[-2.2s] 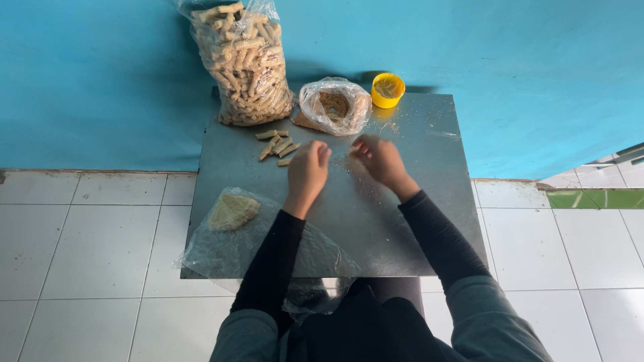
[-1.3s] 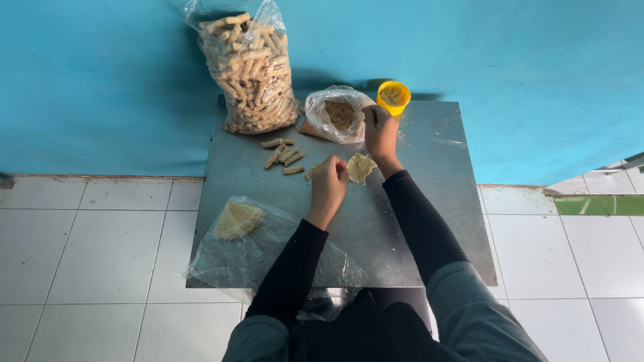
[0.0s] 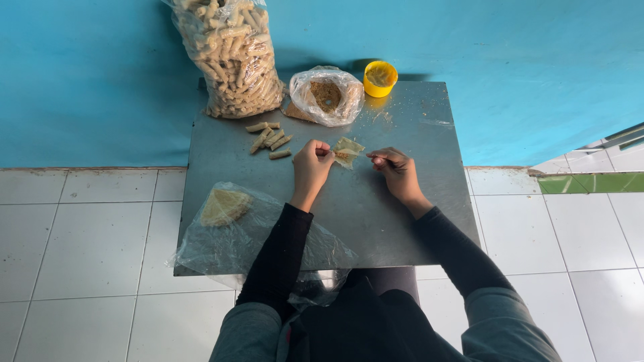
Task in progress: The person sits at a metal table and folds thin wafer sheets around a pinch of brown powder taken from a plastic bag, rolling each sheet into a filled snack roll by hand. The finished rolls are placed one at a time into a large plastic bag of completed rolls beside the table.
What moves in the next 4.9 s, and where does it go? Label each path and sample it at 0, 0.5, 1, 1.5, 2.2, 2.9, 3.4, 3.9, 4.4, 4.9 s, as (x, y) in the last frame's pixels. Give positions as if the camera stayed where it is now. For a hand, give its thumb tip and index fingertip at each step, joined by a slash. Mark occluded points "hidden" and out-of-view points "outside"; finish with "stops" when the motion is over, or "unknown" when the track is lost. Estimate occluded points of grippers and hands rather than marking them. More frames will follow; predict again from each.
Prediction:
wafer sheet for a filled roll: (347, 152) (347, 152) (350, 152) (351, 152) (346, 154) (346, 152) (343, 142) (338, 136) stops
small clear spoon: (358, 154) (357, 152) (346, 108) hidden hidden hidden hidden hidden hidden hidden
left hand: (333, 152)/(327, 149) (331, 150)/(327, 147) (338, 153)/(334, 148) (345, 156)/(338, 151) (344, 154)/(338, 151) (343, 166)/(342, 156) (338, 142)/(338, 140) (336, 139)/(332, 138) stops
right hand: (376, 160)/(370, 157) (370, 154)/(365, 152) (362, 114)/(354, 109) (365, 152)/(368, 147) (355, 156)/(349, 147) (350, 170)/(346, 150) (345, 144)/(347, 137) (341, 140)/(343, 136) (341, 140)/(345, 134) (346, 136)/(348, 133)

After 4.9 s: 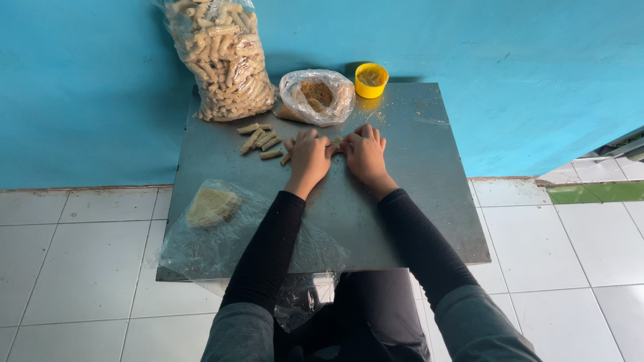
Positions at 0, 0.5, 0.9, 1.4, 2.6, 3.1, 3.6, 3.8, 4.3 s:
wafer sheet for a filled roll: (338, 146) (337, 150) (336, 152) (337, 150) (337, 145) (340, 144) (298, 158) hidden hidden
handful of snack rolls: (260, 140) (260, 140) (260, 140) (260, 140) (267, 140) stops
left hand: (332, 148)/(328, 146) (335, 152)/(333, 148) (337, 148)/(329, 148) (333, 149)/(332, 148) (259, 124)/(255, 115) (260, 126)/(257, 121) (286, 160)/(263, 126) (289, 164)/(272, 135) (288, 153)/(276, 139)
right hand: (343, 144)/(345, 142) (341, 153)/(343, 146) (342, 151)/(349, 147) (344, 149)/(344, 145) (337, 149)/(344, 140) (346, 146)/(348, 139) (298, 153)/(296, 136) (294, 169)/(292, 150) (276, 126)/(277, 117)

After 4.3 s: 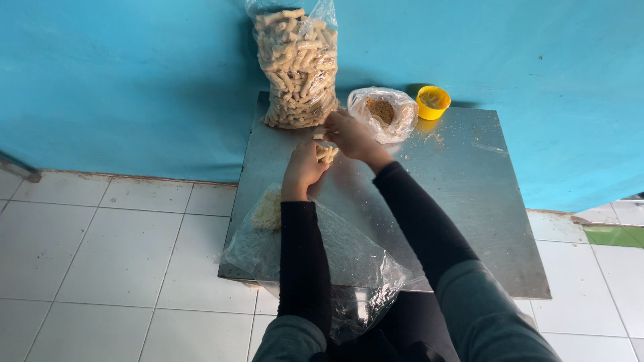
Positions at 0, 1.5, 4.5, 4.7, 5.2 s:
handful of snack rolls: (325, 152) (339, 40) hidden hidden hidden
left hand: (329, 164)/(319, 148) (297, 124)/(286, 127) outside outside (363, 309)/(350, 284)
right hand: (324, 136)/(326, 128) (333, 49)/(332, 49) (359, 12)/(358, 19) (385, 6)/(390, 13) (378, 219)/(376, 202)

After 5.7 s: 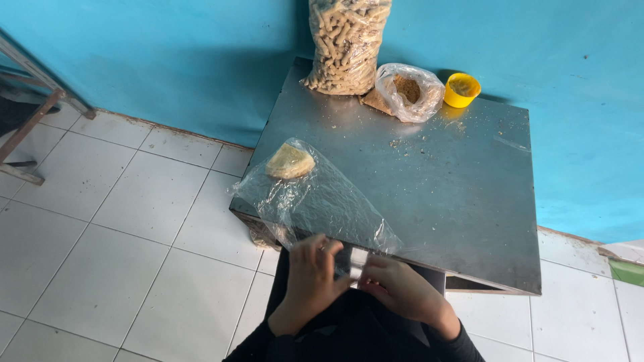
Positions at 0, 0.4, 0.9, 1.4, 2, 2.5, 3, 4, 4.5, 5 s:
clear plastic wrapper bag: (312, 201) (311, 204) (319, 199) (330, 200) (209, 171) (164, 124) (312, 136) (273, 191) (278, 183) (278, 183)
stack of wafer sheets: (290, 162) (290, 162) (290, 162) (289, 185) (327, 237) (258, 164) (503, 159) (511, 225) (426, 162) (409, 149)
left hand: (351, 274)/(333, 248) (337, 260)/(336, 257) (368, 272)/(372, 254) (272, 176)/(266, 177) (119, 174)/(135, 148) (143, 188)/(139, 178) (271, 163)/(261, 156) (336, 215)/(345, 183) (409, 151)/(423, 155) (403, 164)/(406, 160)
right hand: (368, 289)/(362, 282) (372, 282)/(368, 276) (310, 188)/(301, 165) (300, 193)/(293, 164) (336, 246)/(337, 220) (251, 161)/(259, 142) (505, 144)/(524, 141) (525, 228)/(530, 213) (432, 157)/(434, 142) (412, 169)/(418, 159)

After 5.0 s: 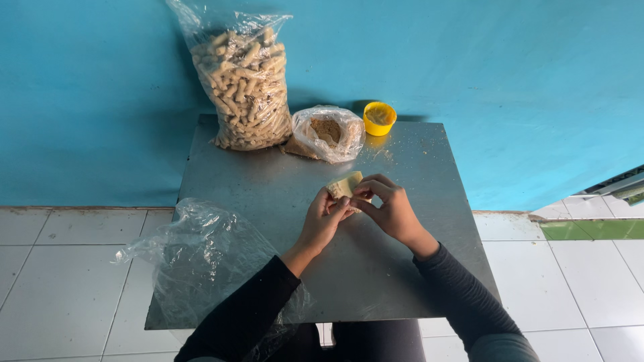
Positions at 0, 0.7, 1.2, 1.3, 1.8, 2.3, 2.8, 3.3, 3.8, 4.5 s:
stack of wafer sheets: (345, 189) (339, 193) (339, 198) (339, 198) (338, 200) (341, 203) (339, 204) (339, 204) (338, 198) (341, 193)
triangular wafer sheet: hidden hidden hidden hidden (344, 197) (368, 178) (381, 163) stops
left hand: (345, 198)/(347, 190) (339, 206)/(335, 199) (332, 201)/(333, 198) (333, 201)/(333, 198) (336, 204)/(333, 198) (333, 203)/(330, 201) (331, 203)/(329, 200) (331, 202)/(329, 199) (329, 202)/(335, 195) (329, 202)/(336, 196)
right hand: (355, 202)/(358, 191) (348, 209)/(350, 197) (349, 203)/(347, 197) (349, 205)/(347, 198) (351, 201)/(350, 196) (384, 174)/(381, 173) (383, 175)/(377, 168) (377, 175)/(372, 164) (348, 209)/(347, 198) (346, 209)/(350, 197)

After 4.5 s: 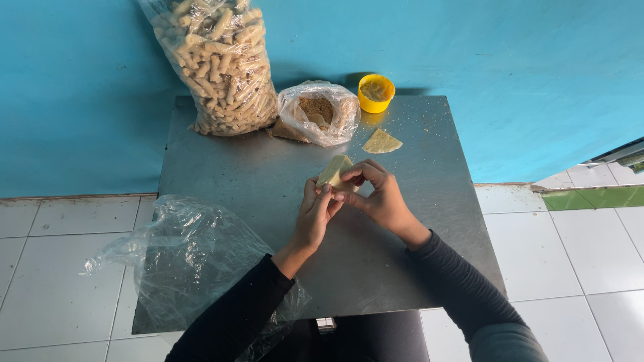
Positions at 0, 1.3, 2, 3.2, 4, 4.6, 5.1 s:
triangular wafer sheet: hidden (363, 163) (353, 165) (380, 160) (410, 119) (379, 143) (384, 140)
right hand: (342, 193)/(346, 180) (373, 155)/(367, 159) (373, 157)/(364, 157) (386, 151)/(389, 155) (404, 128)/(404, 125) (382, 156)/(382, 151) (367, 168)/(366, 152)

